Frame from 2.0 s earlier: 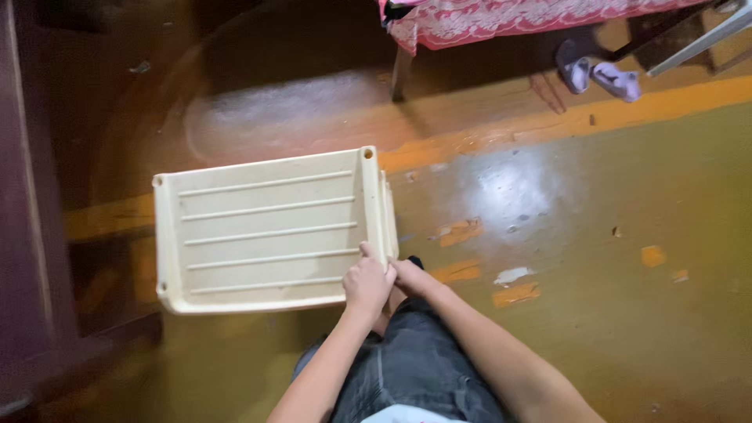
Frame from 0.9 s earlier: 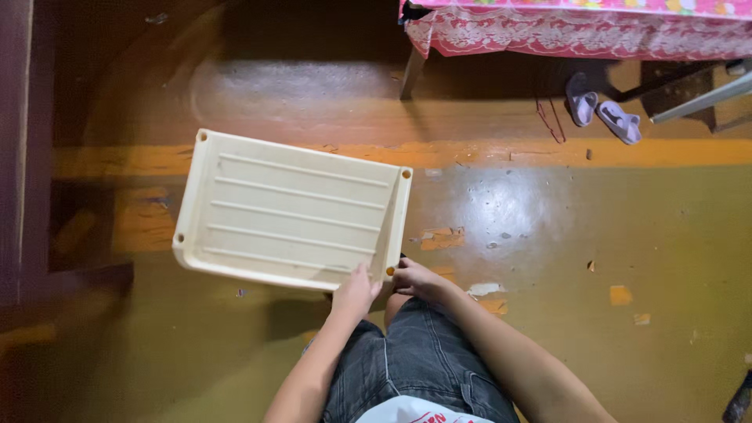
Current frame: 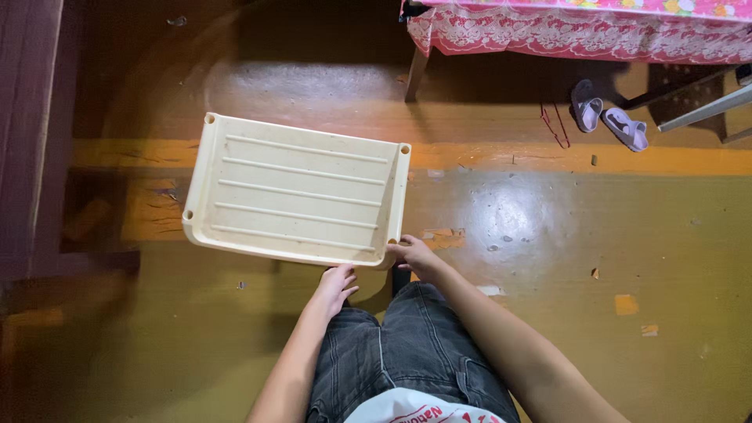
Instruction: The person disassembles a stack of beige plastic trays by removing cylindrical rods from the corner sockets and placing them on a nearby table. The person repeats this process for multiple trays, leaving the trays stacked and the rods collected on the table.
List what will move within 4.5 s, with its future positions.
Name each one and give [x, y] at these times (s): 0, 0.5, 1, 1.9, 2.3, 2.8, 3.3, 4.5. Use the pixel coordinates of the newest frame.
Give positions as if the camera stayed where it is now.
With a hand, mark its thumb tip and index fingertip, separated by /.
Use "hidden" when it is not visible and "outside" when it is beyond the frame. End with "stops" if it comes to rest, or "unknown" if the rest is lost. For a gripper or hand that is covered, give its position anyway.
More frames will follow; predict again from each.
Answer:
beige plastic tray rack: [298, 192] [330, 207] [331, 214] [334, 210] [334, 211] [340, 208] [328, 204] [317, 177]
left hand: [349, 265]/[355, 266] [331, 280]/[326, 276] [303, 282]/[295, 280] [260, 285]/[248, 279] [245, 259]/[222, 254] [247, 242]/[249, 236] [241, 256]/[239, 249] [265, 272]/[268, 268]
right hand: [388, 246]/[392, 242] [420, 252]/[435, 238] [413, 260]/[430, 258] [362, 269]/[359, 270] [360, 270]/[352, 268] [337, 267]/[332, 265] [328, 261]/[332, 257] [305, 263]/[304, 262]

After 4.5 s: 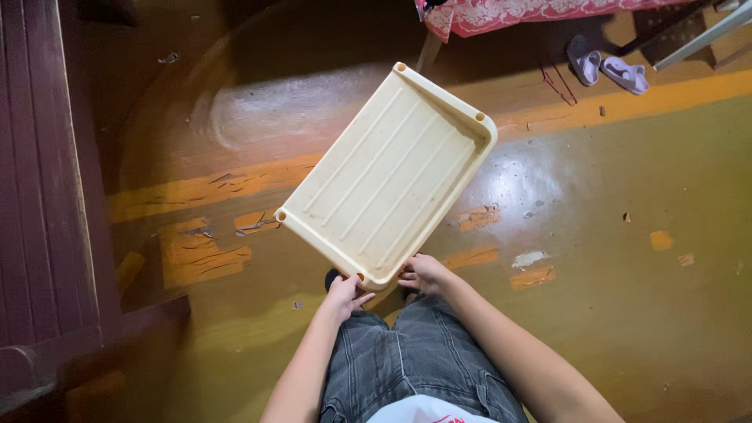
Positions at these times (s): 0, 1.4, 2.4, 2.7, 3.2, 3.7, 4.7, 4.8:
beige plastic tray rack: [388, 176] [389, 173] [388, 177] [379, 169] [360, 161] [344, 163] [347, 172] [348, 175]
left hand: [359, 279]/[358, 275] [337, 277]/[341, 267] [312, 251]/[318, 244] [318, 254]/[320, 251] [344, 267]/[348, 265] [350, 273]/[352, 270] [395, 264]/[395, 260] [400, 270]/[398, 259]
right hand: [399, 260]/[395, 260] [367, 271]/[363, 269] [374, 283]/[394, 262] [385, 277]/[400, 253] [414, 251]/[415, 221] [416, 238]/[415, 209] [421, 259]/[411, 252] [417, 256]/[407, 250]

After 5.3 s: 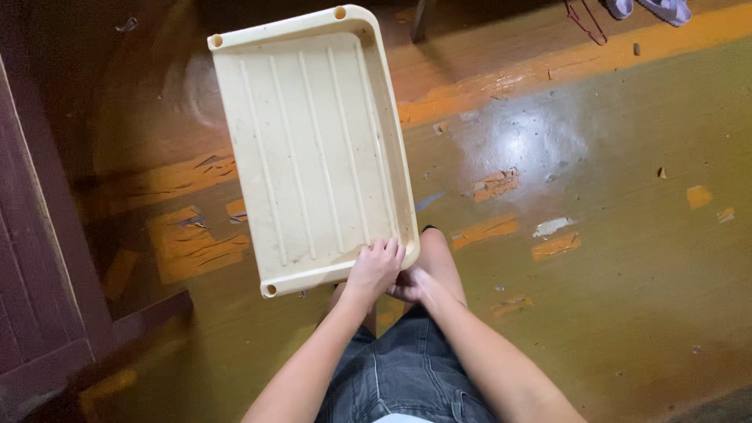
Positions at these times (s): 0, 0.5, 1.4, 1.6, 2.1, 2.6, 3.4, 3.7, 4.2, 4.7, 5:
beige plastic tray rack: [315, 150] [314, 154] [321, 156] [323, 154] [320, 151] [319, 155] [336, 162] [336, 160] [330, 159] [333, 154] [334, 155]
left hand: [394, 262]/[393, 254] [396, 259]/[394, 257] [402, 260]/[397, 255] [402, 260]/[398, 256] [399, 259]/[395, 252] [394, 262]/[394, 255] [303, 284]/[292, 276] [308, 286]/[304, 283] [327, 291]/[322, 290] [321, 292]/[316, 280] [314, 295]/[312, 284]
right hand: [390, 257]/[379, 258] [388, 253]/[376, 249] [409, 261]/[405, 253] [405, 260]/[401, 255] [402, 266]/[397, 271] [404, 267]/[398, 270] [357, 286]/[352, 291] [369, 274]/[359, 273] [365, 282]/[374, 261] [333, 285]/[327, 279] [322, 282]/[313, 285]

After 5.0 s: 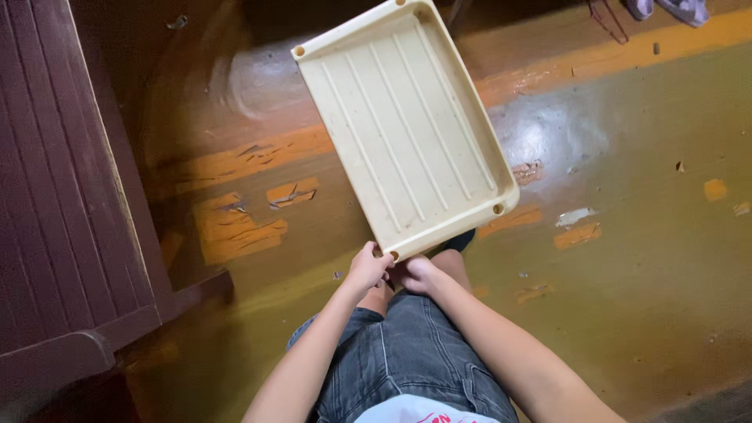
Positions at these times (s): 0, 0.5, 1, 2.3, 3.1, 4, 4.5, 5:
beige plastic tray rack: [405, 129] [402, 131] [412, 143] stops
left hand: [391, 258]/[384, 250] [387, 258]/[387, 253] [389, 260]/[386, 264] [383, 267]/[389, 255] [395, 253]/[392, 251] [396, 250]/[390, 245] [398, 256]/[396, 247] [397, 275]/[389, 261]
right hand: [389, 250]/[381, 253] [392, 265]/[392, 248] [376, 265]/[374, 256] [437, 224]/[428, 224] [427, 220]/[413, 221] stops

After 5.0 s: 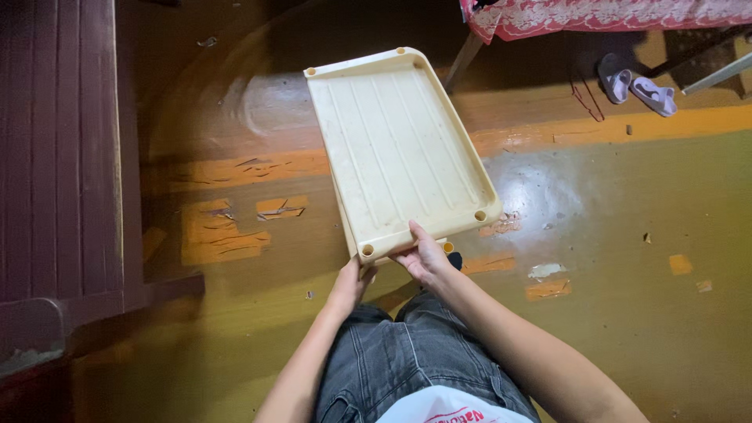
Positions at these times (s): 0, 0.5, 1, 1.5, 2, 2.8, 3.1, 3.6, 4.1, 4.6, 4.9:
left hand: [375, 268]/[369, 255] [373, 265]/[364, 251] [375, 248]/[374, 242] [370, 251]/[365, 241] [373, 248]/[371, 244] [372, 243]/[371, 237] [367, 245]/[366, 238] [371, 260]/[361, 248] [373, 260]/[359, 252] [369, 268]/[371, 255] [374, 269]/[370, 255]

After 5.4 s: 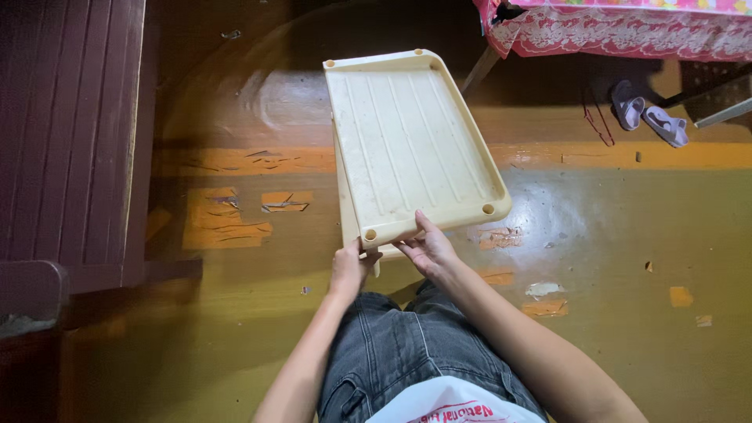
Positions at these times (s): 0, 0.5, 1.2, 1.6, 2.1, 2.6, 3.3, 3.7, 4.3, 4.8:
beige plastic tray rack: [412, 147] [413, 148] [416, 150] [411, 152] [409, 153] [412, 155] [411, 157] [408, 162] [411, 158] [411, 157]
left hand: [378, 254]/[370, 242] [372, 254]/[377, 241] [376, 252]/[381, 239] [382, 256]/[381, 239] [383, 249]/[380, 252] [378, 260]/[382, 251] [372, 259]/[365, 243] [375, 262]/[370, 251] [361, 250]/[373, 244] [364, 240]/[374, 240]
right hand: [421, 213]/[409, 220] [422, 213]/[412, 222] [422, 215]/[410, 224] [423, 216]/[407, 227] [419, 217]/[398, 225] [424, 219]/[405, 229] [419, 227]/[403, 237] [470, 232]/[456, 229] [408, 254]/[404, 245] [363, 262]/[361, 255]

